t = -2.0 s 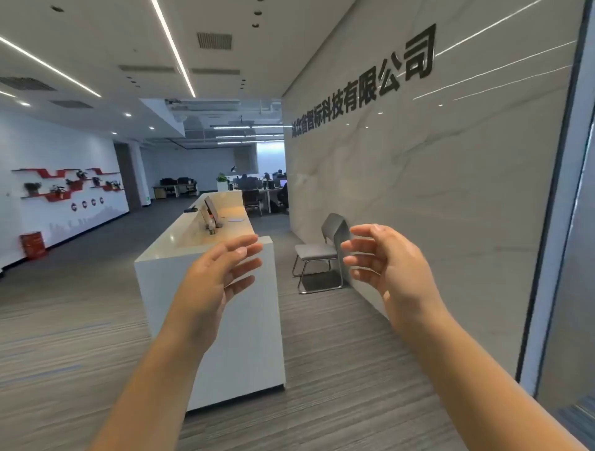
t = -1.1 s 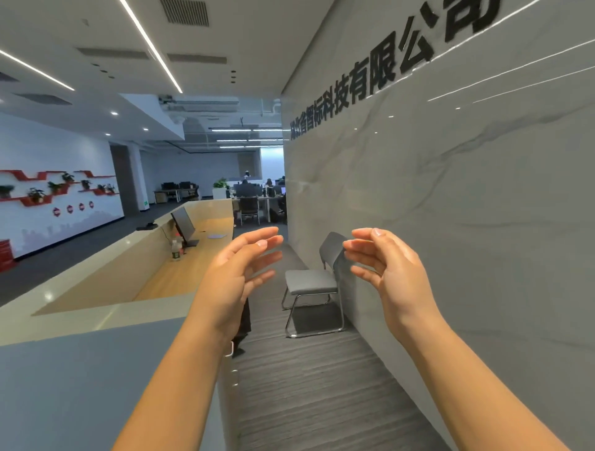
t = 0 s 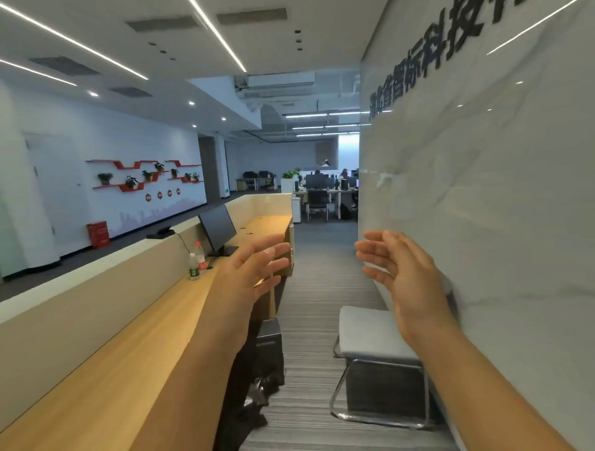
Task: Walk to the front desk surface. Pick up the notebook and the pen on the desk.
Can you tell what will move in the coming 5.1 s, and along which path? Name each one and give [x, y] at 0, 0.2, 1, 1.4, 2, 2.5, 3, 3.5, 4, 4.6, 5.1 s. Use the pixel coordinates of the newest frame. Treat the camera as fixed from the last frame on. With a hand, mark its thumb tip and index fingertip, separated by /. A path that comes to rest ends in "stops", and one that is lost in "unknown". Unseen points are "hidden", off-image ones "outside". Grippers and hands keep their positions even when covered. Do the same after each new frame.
purple spiral notebook: [260, 243] [260, 243] [260, 243] [260, 243] [260, 243] [260, 243] [260, 243] [261, 243] [259, 251] [253, 222] [252, 221]
left hand: [273, 245]/[287, 237] [309, 224]/[314, 220] [279, 185]/[283, 182] [276, 187]/[279, 185] [270, 187]/[273, 184] [256, 192]/[259, 189] [251, 204]/[251, 202] [260, 231]/[255, 234] [264, 242]/[258, 238] [252, 215]/[246, 212] [252, 215]/[249, 216]
right hand: [387, 232]/[362, 236] [376, 213]/[362, 215] [308, 184]/[301, 185] [299, 185]/[294, 185] [284, 184]/[281, 185] [267, 187]/[264, 187] [254, 201]/[252, 201] [254, 216]/[253, 217] [255, 222]/[254, 223] [254, 216]/[252, 216] [255, 215]/[254, 215]

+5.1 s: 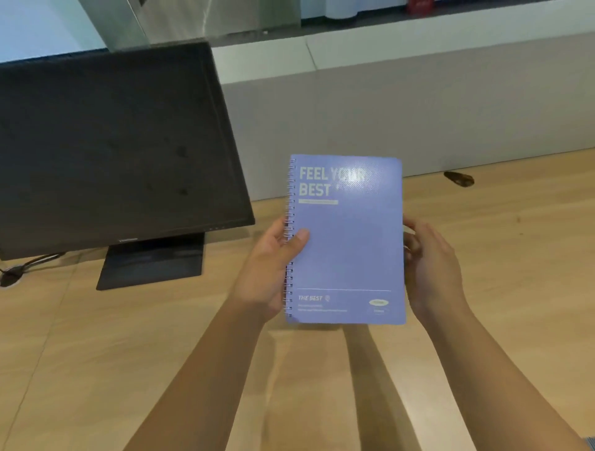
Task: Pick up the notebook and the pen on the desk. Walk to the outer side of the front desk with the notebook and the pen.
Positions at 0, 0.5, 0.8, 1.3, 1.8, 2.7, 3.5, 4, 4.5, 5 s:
purple spiral notebook: [346, 240] [342, 214] [345, 212] [485, 134] hidden hidden hidden hidden hidden hidden
black and clear pen: [400, 242] [407, 219] [412, 203] outside hidden hidden hidden hidden hidden hidden
left hand: [309, 231]/[314, 213] [311, 204]/[317, 191] [311, 198]/[316, 183] [433, 98]/[436, 72] unknown
right hand: [407, 224]/[392, 219] [395, 260]/[398, 262] [407, 211]/[406, 221] outside unknown

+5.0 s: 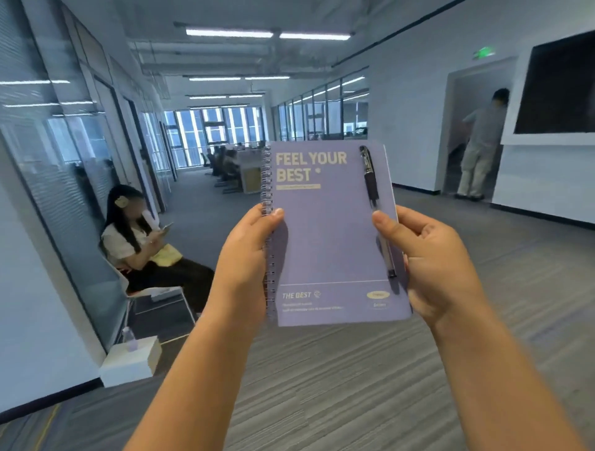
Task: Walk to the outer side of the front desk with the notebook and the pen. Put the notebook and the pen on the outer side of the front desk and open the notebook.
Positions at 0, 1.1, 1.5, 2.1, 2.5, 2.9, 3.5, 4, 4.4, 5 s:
purple spiral notebook: [335, 233] outside outside outside outside outside outside outside outside outside
black and clear pen: [378, 214] outside outside outside outside outside outside outside outside outside
left hand: [277, 214]/[298, 201] outside outside outside outside outside outside outside outside outside
right hand: [375, 218]/[366, 207] outside outside outside outside outside outside outside outside outside

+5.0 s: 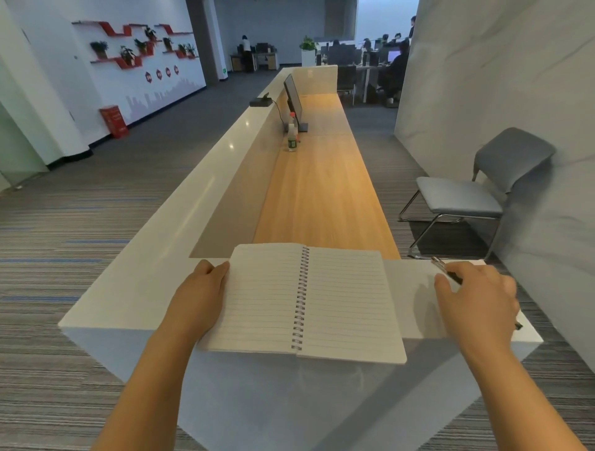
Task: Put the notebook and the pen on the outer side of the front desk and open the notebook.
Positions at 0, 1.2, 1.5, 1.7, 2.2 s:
black and clear pen: [474, 292] [402, 296] stops
left hand: [223, 272]/[225, 261] [221, 275]/[227, 266] [220, 277]/[228, 268] [224, 278]/[225, 264] [229, 285]/[227, 268]
right hand: [444, 276]/[450, 267] [405, 292]/[406, 310] [392, 293]/[390, 288] [388, 295]/[385, 289] [394, 289]/[391, 282]

